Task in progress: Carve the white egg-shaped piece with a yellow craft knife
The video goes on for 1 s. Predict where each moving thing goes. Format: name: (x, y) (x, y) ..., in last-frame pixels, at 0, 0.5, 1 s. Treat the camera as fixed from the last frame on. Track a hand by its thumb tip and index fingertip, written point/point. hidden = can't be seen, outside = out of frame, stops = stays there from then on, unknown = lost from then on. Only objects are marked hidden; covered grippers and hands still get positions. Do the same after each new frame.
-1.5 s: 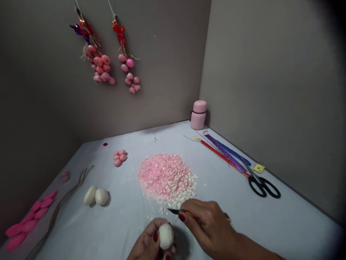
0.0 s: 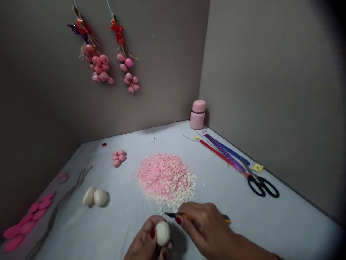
yellow craft knife: (197, 217) (194, 228) (196, 218)
right hand: (180, 215)/(185, 232) (178, 227)/(182, 243) (180, 215)/(185, 231)

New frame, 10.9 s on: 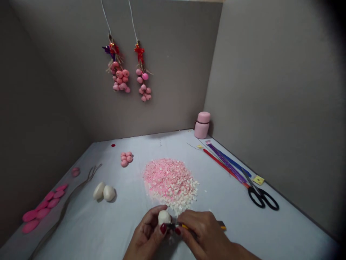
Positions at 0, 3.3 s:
yellow craft knife: (194, 227) (198, 220)
right hand: (179, 227)/(183, 241) (183, 216)/(186, 231)

